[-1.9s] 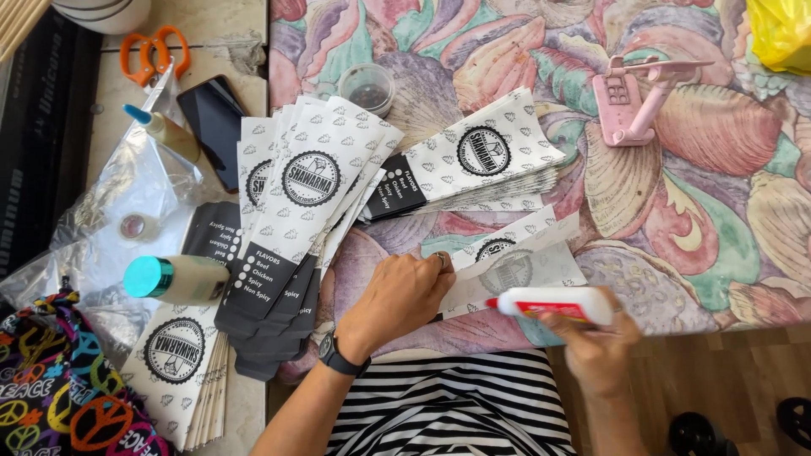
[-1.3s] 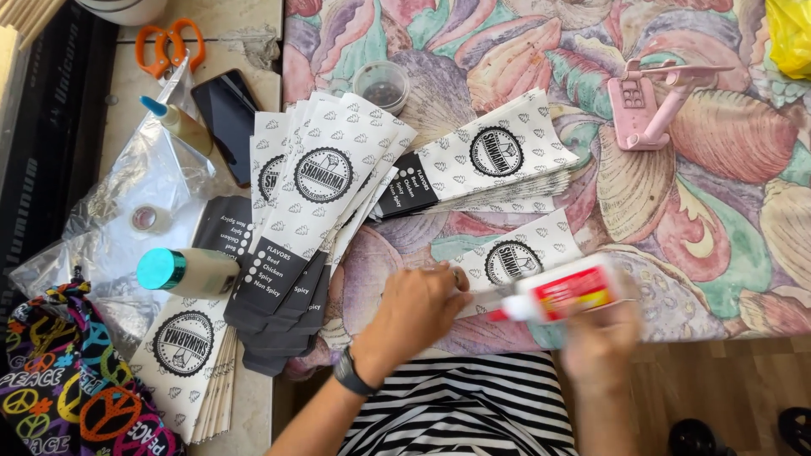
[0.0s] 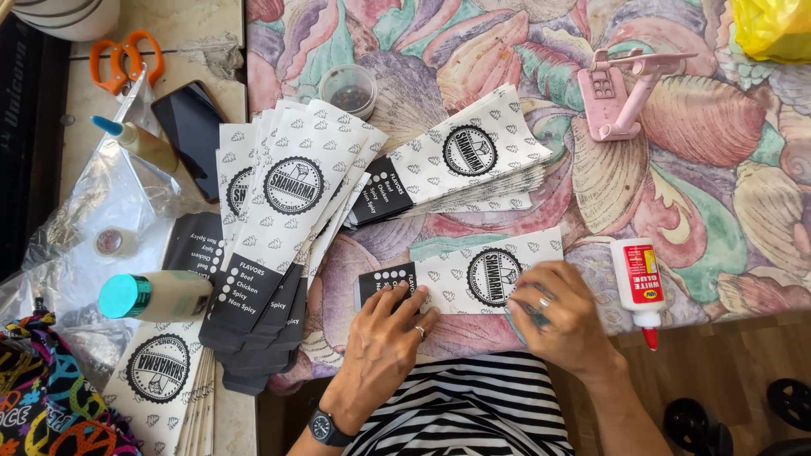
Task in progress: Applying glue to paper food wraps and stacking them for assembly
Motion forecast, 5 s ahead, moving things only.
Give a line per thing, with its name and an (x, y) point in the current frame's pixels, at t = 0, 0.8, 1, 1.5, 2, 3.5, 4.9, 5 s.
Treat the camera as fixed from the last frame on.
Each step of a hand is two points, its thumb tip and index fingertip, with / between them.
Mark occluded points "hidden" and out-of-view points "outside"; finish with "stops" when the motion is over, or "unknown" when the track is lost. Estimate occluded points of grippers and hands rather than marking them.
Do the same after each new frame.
white glue bottle with red nozzle: (640, 282) (640, 282) (640, 282) (640, 282) (640, 282) (673, 311) (568, 302) (527, 304)
printed shawarma paper wrap: (466, 279) (468, 280) (466, 278) (457, 331) (282, 221) stops
printed shawarma paper wrap: (447, 160) (447, 160) (447, 160) (447, 160) (469, 262) stops
left hand: (412, 320)/(434, 311) (416, 308)/(399, 257) (416, 306)/(395, 256) (422, 361)/(448, 331) (229, 236)/(222, 201) (438, 305)/(422, 306) (419, 261)/(398, 274) (419, 260)/(398, 273)
right hand: (511, 297)/(515, 296) (531, 311)/(545, 247) (577, 317)/(566, 263) (491, 200)/(479, 168) (493, 315)/(490, 290) (659, 318)/(685, 299) (558, 307)/(577, 297) (514, 313)/(538, 302)

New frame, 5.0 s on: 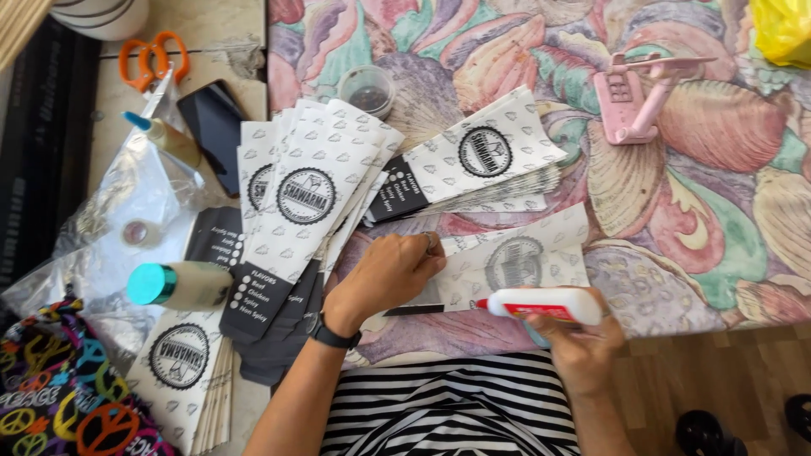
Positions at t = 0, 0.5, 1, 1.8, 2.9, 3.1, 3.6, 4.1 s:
white glue bottle with red nozzle: (545, 305) (462, 304) (643, 270) (656, 282) (712, 313) (662, 314) (611, 302) (653, 302)
printed shawarma paper wrap: (485, 269) (484, 270) (487, 273) (466, 269) (281, 208) stops
printed shawarma paper wrap: hidden hidden hidden (505, 285) (489, 272) stops
left hand: (436, 260)/(415, 272) (446, 261)/(429, 268) (460, 327)/(470, 304) (388, 286)/(403, 278) (456, 311)/(460, 283) (448, 304)/(457, 289) (446, 268)/(423, 291) (444, 264)/(422, 276)
right hand: (531, 314)/(554, 304) (452, 320)/(464, 293) (656, 292)/(664, 263) (578, 322)/(592, 283) (695, 319)/(715, 306) (646, 323)/(677, 306) (598, 308)/(610, 300) (637, 307)/(666, 294)

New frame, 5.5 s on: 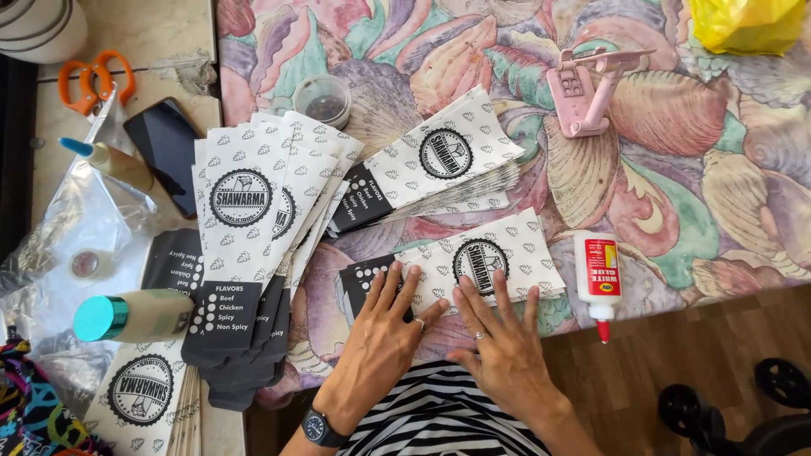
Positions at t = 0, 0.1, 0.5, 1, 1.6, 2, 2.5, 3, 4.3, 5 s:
white glue bottle with red nozzle: (599, 276) (599, 276) (599, 276) (599, 276) (601, 281) (634, 304) (656, 306) (582, 308) (430, 317) (610, 273)
printed shawarma paper wrap: (454, 271) (454, 272) (452, 279) (367, 229) (249, 215) stops
left hand: (415, 324)/(447, 298) (420, 322)/(444, 300) (414, 323)/(434, 303) (317, 253)/(315, 261) (355, 283)/(385, 281) (433, 315)/(430, 306) (428, 321)/(419, 306) (418, 283)/(402, 306) (424, 270)/(399, 286) (435, 316)/(434, 300)
right hand: (445, 358)/(455, 292) (482, 336)/(493, 279) (554, 302)/(570, 261) (508, 311)/(511, 271) (581, 290)/(614, 263) (626, 316)/(649, 300) (660, 316)/(671, 303) (572, 316)/(584, 306) (430, 333)/(438, 301) (478, 328)/(480, 288)

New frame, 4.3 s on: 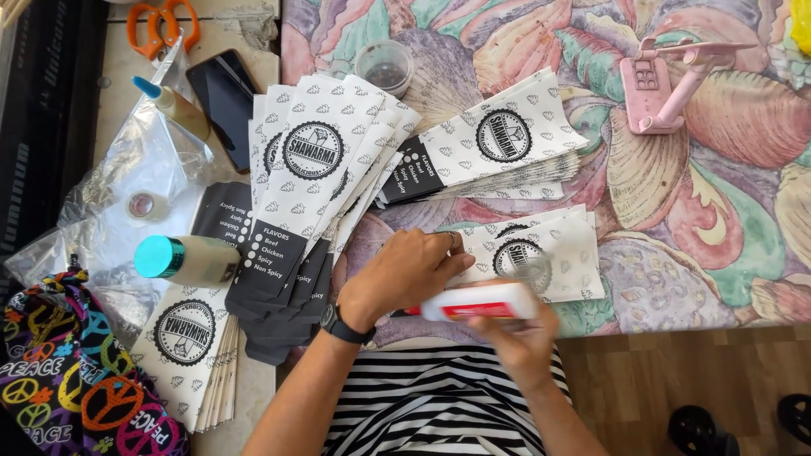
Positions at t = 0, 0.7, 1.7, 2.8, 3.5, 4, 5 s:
white glue bottle with red nozzle: (479, 303) (674, 283) (674, 283) (644, 304) (682, 299) (524, 292) (666, 283)
printed shawarma paper wrap: (494, 263) (498, 276) (317, 172) (304, 181) stops
left hand: (471, 256)/(442, 269) (477, 304)/(477, 287) (299, 219)/(269, 211) (438, 270)/(455, 282) (445, 256)/(431, 272) (447, 237)/(431, 252) (468, 293)/(473, 271)
right hand: (471, 319)/(481, 289) (520, 322)/(529, 281) (544, 319)/(539, 288) (623, 307)/(649, 300) (673, 303)/(704, 293) (512, 306)/(530, 294) (508, 319)/(513, 281)

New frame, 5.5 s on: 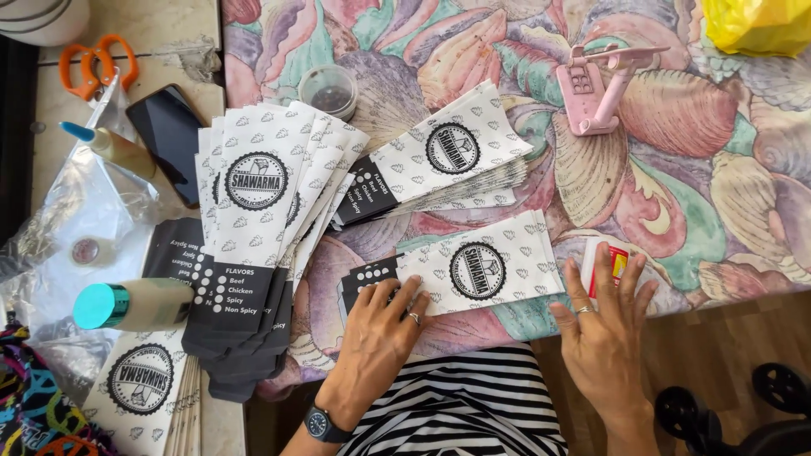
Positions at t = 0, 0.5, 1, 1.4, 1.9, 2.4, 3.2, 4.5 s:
white glue bottle with red nozzle: (606, 269) (602, 280) (660, 281) (611, 300) (621, 294) (515, 298) (616, 272) (610, 274)
printed shawarma paper wrap: (452, 276) (253, 190) (251, 199) stops
printed shawarma paper wrap: hidden (452, 273) (452, 272) (451, 272) (454, 276) (456, 268) (453, 269) (446, 314)
left hand: (416, 312)/(424, 292) (205, 219)/(189, 207) (431, 310)/(433, 281) (429, 292)/(418, 299) (416, 266)/(392, 283) (413, 256)/(400, 265) (422, 291)/(436, 274) (388, 345)/(414, 336)
right hand: (553, 308)/(567, 262) (609, 289)/(659, 264) (665, 299)/(675, 269) (606, 310)/(637, 295) (621, 302)/(648, 292) (517, 308)/(533, 295) (632, 261)/(656, 251) (622, 281)/(647, 249)

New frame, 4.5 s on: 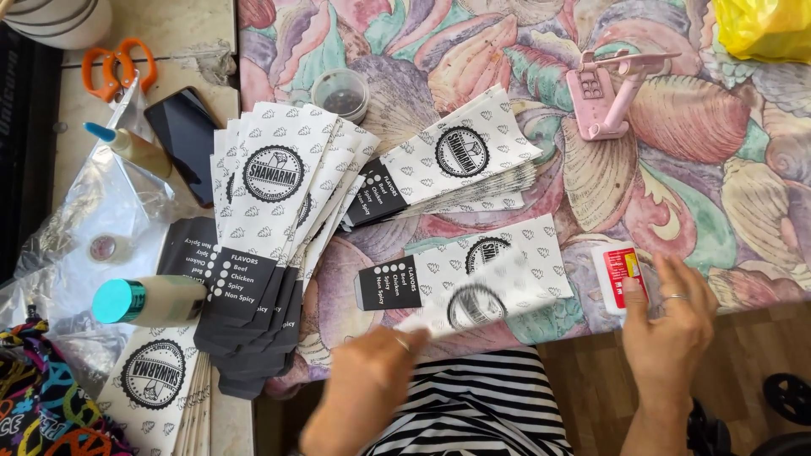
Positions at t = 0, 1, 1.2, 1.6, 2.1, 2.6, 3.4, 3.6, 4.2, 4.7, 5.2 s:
white glue bottle with red nozzle: (621, 279) (667, 293) (620, 296) (625, 293) (597, 291) (424, 297) (617, 273) stops
printed shawarma paper wrap: (455, 315) (268, 202) stops
left hand: (398, 345)/(424, 337) (438, 299)/(439, 280) (428, 271)/(422, 282) (426, 260)/(407, 278) (425, 256)/(404, 271) (425, 252)/(421, 254) (438, 304)/(436, 298) (433, 306)/(437, 293) (442, 311)/(445, 301) (405, 301)/(392, 260) (431, 294)/(428, 255)
right hand: (632, 286)/(659, 255) (668, 303)/(687, 282) (614, 308)/(645, 287) (618, 299)/(647, 287) (588, 298)/(612, 285) (421, 312)/(438, 298) (555, 299)/(551, 288) (526, 301)/(523, 294) (463, 298)/(457, 273) (490, 302)/(501, 229) (497, 289)/(512, 224)

